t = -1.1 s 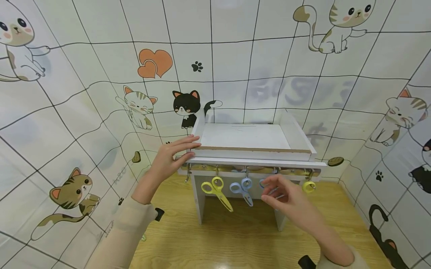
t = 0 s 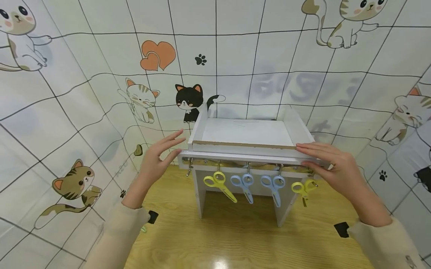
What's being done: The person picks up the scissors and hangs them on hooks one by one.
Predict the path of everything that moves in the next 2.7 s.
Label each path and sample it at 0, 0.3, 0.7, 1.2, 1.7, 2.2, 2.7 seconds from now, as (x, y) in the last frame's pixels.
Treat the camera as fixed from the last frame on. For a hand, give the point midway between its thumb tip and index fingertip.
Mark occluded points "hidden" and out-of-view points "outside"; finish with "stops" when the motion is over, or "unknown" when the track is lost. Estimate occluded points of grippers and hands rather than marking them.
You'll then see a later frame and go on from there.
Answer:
light green scissors: (143, 228) (143, 228) (143, 228) (143, 228) (138, 215) (143, 216) hidden
left hand: (184, 145) (153, 167) (136, 208) (138, 227) (142, 226) (147, 222) unknown

